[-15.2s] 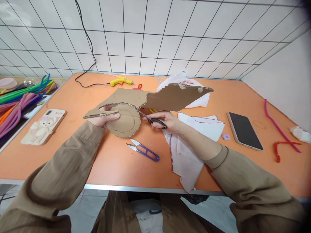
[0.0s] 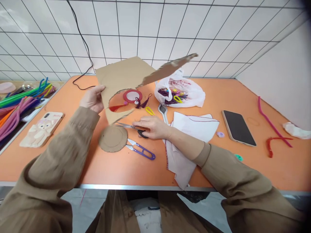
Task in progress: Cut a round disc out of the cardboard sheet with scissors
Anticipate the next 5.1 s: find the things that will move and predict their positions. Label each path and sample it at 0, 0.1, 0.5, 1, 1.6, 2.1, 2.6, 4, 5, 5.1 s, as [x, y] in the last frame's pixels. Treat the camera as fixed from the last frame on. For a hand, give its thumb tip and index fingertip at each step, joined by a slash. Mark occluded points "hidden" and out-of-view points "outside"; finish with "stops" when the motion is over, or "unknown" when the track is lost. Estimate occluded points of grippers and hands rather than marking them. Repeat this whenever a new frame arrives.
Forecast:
brown cardboard sheet: [130, 74] [135, 74] [119, 73] [122, 71] [105, 56] [112, 59] [111, 52] stops
left hand: [105, 89]/[109, 84] [113, 86]/[115, 79] [116, 77]/[114, 70] [125, 78]/[124, 72] [111, 75]/[106, 69] [122, 75]/[123, 75] [118, 77]/[121, 76] unknown

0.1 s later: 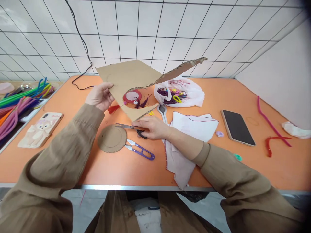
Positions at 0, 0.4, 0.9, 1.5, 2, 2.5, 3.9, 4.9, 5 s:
brown cardboard sheet: [134, 74] [118, 73] [121, 70] [104, 55] [111, 58] [110, 51] stops
left hand: [112, 86]/[114, 78] [115, 77]/[113, 70] [124, 78]/[123, 71] [111, 75]/[105, 68] [121, 75]/[122, 74] [118, 77]/[120, 76] unknown

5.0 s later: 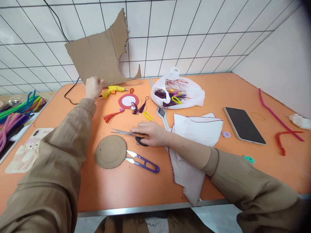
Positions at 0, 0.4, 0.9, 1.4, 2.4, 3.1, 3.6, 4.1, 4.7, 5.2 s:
round cardboard disc: [111, 151] [111, 151] [111, 151] [111, 151] [111, 151] [111, 151] [118, 153] [127, 149] [130, 136] [130, 134]
black-handled scissors: [133, 134] [134, 130] [139, 124] [140, 123] [130, 130] [139, 132] [132, 134] [147, 146] stops
purple thread snips: [143, 162] [143, 162] [143, 162] [143, 162] [143, 162] [143, 162] [151, 166] [154, 166] [151, 163] [151, 163]
left hand: [103, 82]/[103, 85] [109, 90]/[107, 91] [123, 113]/[109, 124] [128, 116]/[120, 132] [135, 131]/[135, 134] [118, 126]/[119, 127] [121, 141]/[119, 133] [128, 165]/[134, 134] [138, 154]/[131, 115] [127, 128]/[127, 127]
right hand: [137, 138]/[131, 134] [140, 134]/[132, 125] [139, 129]/[137, 120] [139, 128]/[139, 122] [137, 135]/[132, 128] [142, 136]/[134, 126] [131, 152]/[128, 142] [131, 157]/[123, 133] [138, 141]/[135, 114] [142, 137]/[136, 114]

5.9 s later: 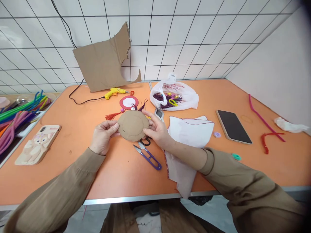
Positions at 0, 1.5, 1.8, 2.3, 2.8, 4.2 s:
round cardboard disc: [133, 126] [135, 125] [135, 125] [138, 123] [139, 124] [138, 127]
left hand: [122, 124]/[118, 123] [120, 130]/[120, 126] [119, 132]/[120, 128] [126, 128]/[122, 128] [127, 128]/[126, 128] [123, 123]/[126, 135]
right hand: [143, 131]/[141, 112] [145, 127]/[143, 112] [146, 125]/[144, 111] [149, 123]/[145, 111] stops

